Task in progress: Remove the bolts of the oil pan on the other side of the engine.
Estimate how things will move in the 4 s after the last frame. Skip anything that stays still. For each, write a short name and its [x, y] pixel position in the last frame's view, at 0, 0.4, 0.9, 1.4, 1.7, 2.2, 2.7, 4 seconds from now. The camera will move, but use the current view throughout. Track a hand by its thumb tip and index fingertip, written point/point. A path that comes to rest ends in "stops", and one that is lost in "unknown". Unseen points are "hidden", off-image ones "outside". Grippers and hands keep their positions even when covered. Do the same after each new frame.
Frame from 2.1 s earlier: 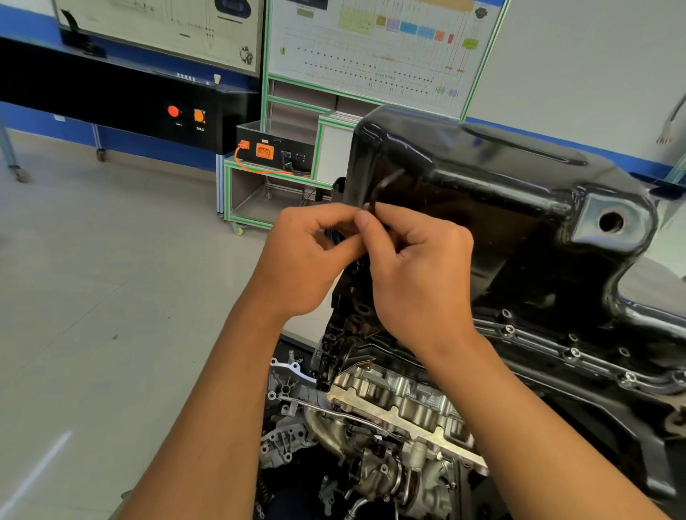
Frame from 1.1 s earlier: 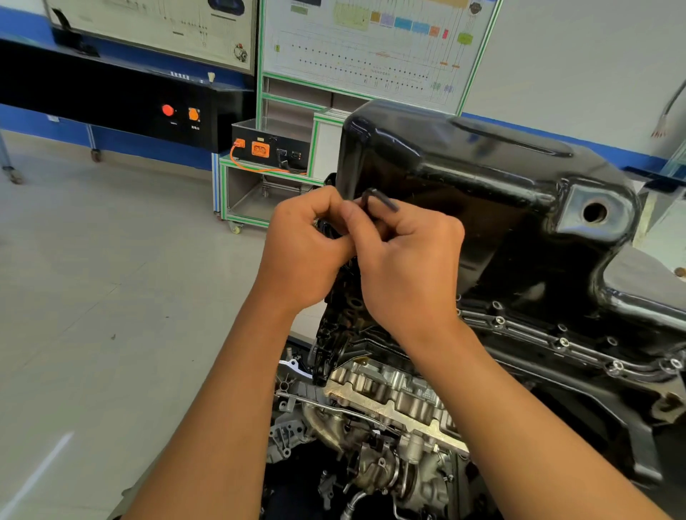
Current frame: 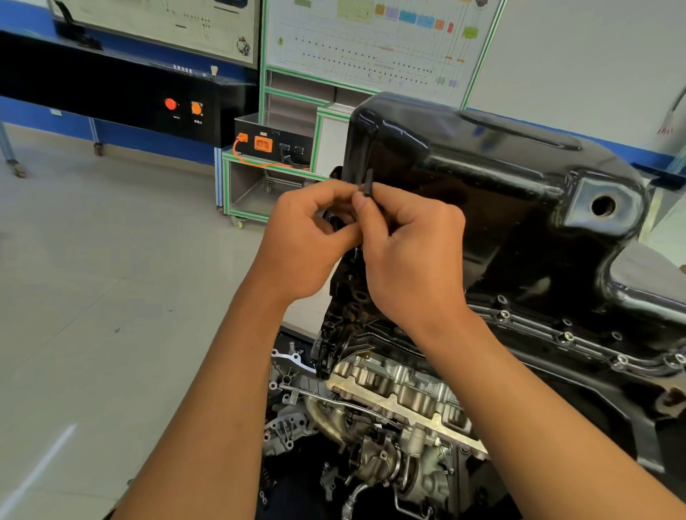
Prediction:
black L-shaped hex key: [367, 193] [373, 196] [372, 192] [376, 199] [359, 199] [372, 193] [375, 198] [524, 160]
left hand: [366, 219]/[376, 197] [362, 222]/[369, 206] [365, 222]/[378, 200] [361, 225]/[374, 225] [370, 217]/[355, 223] [357, 241]/[370, 226] [375, 213]/[369, 209] [421, 217]/[442, 229]
right hand: [362, 193]/[349, 211] [355, 191]/[360, 221] [361, 194]/[349, 209] [360, 196]/[355, 222] [358, 197]/[354, 225] [370, 195]/[366, 226] [357, 191]/[350, 212] [588, 108]/[544, 140]

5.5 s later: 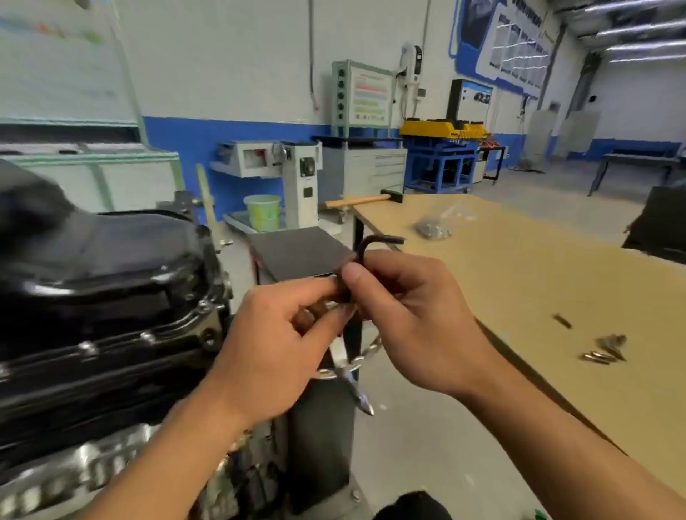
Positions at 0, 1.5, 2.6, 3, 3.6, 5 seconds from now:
black L-shaped hex key: [359, 263] outside outside outside outside outside
left hand: [355, 306]/[368, 292] outside outside outside outside outside
right hand: [347, 265]/[346, 299] outside outside outside outside outside

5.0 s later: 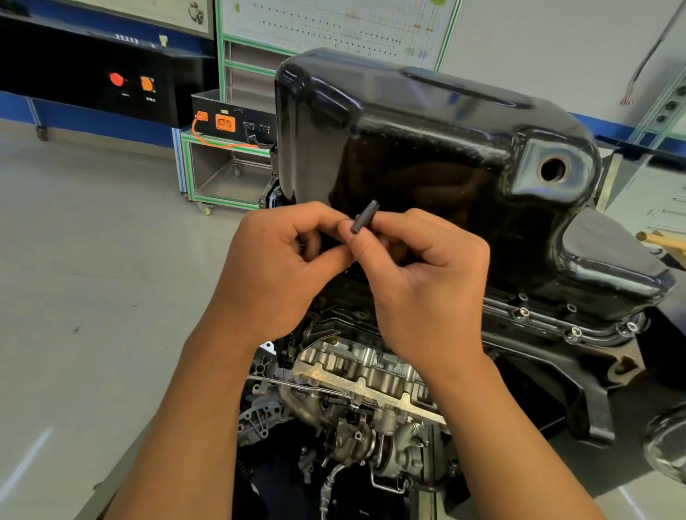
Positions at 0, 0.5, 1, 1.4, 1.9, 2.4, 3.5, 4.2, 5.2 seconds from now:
black L-shaped hex key: [360, 225] [382, 225] [365, 215] [362, 206] [365, 202] [360, 203] [369, 203] [365, 200] [372, 217]
left hand: [357, 244]/[366, 230] [371, 242]/[358, 247] [360, 240]/[360, 236] [356, 232]/[371, 209] [363, 228]/[382, 210] [362, 228]/[378, 210] [363, 223]/[371, 218] [367, 222]/[362, 238] [370, 219]/[357, 224]
right hand: [350, 225]/[351, 224] [348, 220]/[355, 231] [351, 220]/[360, 212] [363, 218]/[352, 213] [362, 215]/[351, 213] [363, 213]/[353, 206] [361, 206]/[356, 211] [354, 208]/[355, 209] [354, 203]/[354, 212]

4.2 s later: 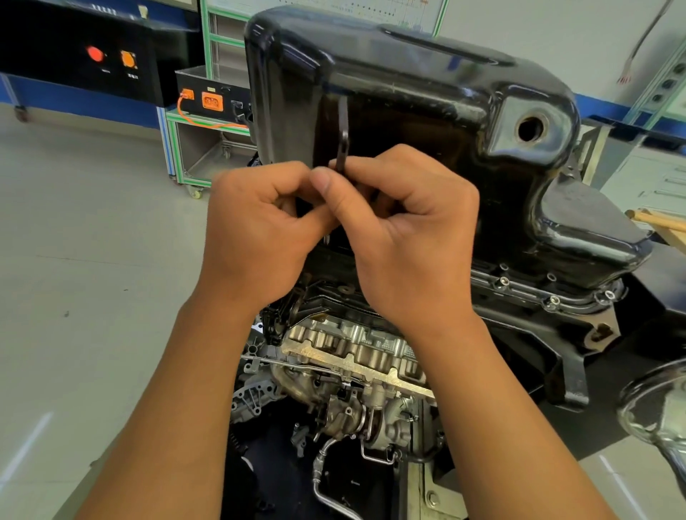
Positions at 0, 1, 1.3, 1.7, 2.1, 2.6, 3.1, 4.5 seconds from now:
black L-shaped hex key: [341, 164] [349, 182] [351, 157] [352, 162] [348, 166] [356, 176] outside outside
silver oil pan bolt: [326, 239] [327, 239] [327, 235] [327, 238] [325, 236] [465, 278] [669, 340] hidden
left hand: [344, 188]/[339, 204] [346, 185]/[335, 191] [341, 187]/[357, 175] [345, 192]/[342, 188] [343, 189]/[344, 187] [328, 229]/[334, 202] [670, 316]/[675, 321] outside
right hand: [328, 171]/[331, 173] [328, 165]/[329, 176] [345, 163]/[334, 176] [339, 164]/[338, 181] [336, 169]/[336, 182] [350, 160]/[342, 183] outside outside

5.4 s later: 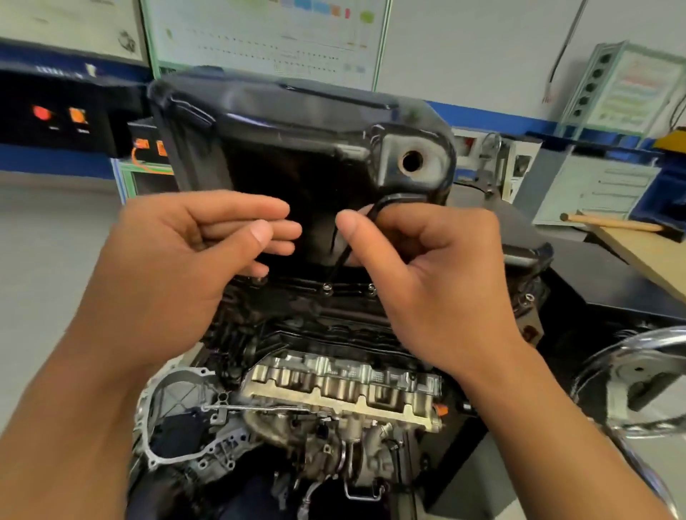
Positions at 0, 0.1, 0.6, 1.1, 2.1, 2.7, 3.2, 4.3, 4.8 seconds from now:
black L-shaped hex key: [359, 231] [352, 237] [355, 223] [326, 221] [341, 229] [337, 228] [331, 224] stops
left hand: [272, 232]/[291, 210] [261, 238]/[276, 216] [342, 255]/[364, 251] [342, 242]/[346, 241] [335, 258]/[354, 256] [333, 258]/[351, 244] [332, 249]/[348, 231] [332, 248]/[348, 248] [334, 248]/[345, 254]
right hand: [351, 215]/[365, 266] [347, 219]/[355, 261] [335, 224]/[343, 257] [319, 217]/[330, 212] [336, 239]/[324, 239] [336, 238]/[329, 242] [334, 234]/[332, 234] [331, 234]/[320, 230] [331, 237]/[324, 238]

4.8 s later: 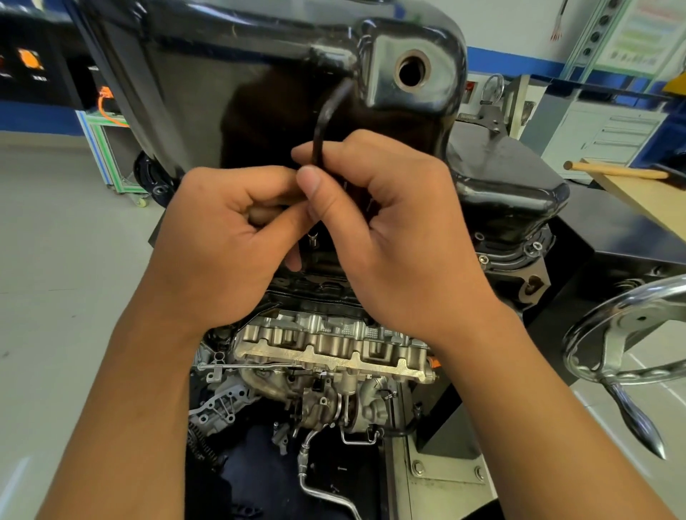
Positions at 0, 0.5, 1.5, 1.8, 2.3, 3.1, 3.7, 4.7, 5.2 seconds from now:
black L-shaped hex key: [317, 159] [319, 154] [335, 155] [335, 148] [325, 151] [313, 141] [314, 145] [322, 140] [323, 147]
left hand: [319, 192]/[332, 199] [315, 187]/[332, 164] [326, 195]/[340, 182] [336, 189]/[317, 189] [330, 182]/[320, 181] [320, 174]/[329, 174] [321, 180]/[336, 171] [340, 182]/[338, 175] [325, 239]/[331, 210]
right hand: [314, 177]/[307, 180] [321, 169]/[321, 179] [318, 167]/[318, 178] [318, 162]/[320, 167] [312, 168]/[311, 165] [317, 163]/[309, 157] [318, 162]/[305, 169] [320, 152]/[317, 162] [324, 166]/[319, 157]

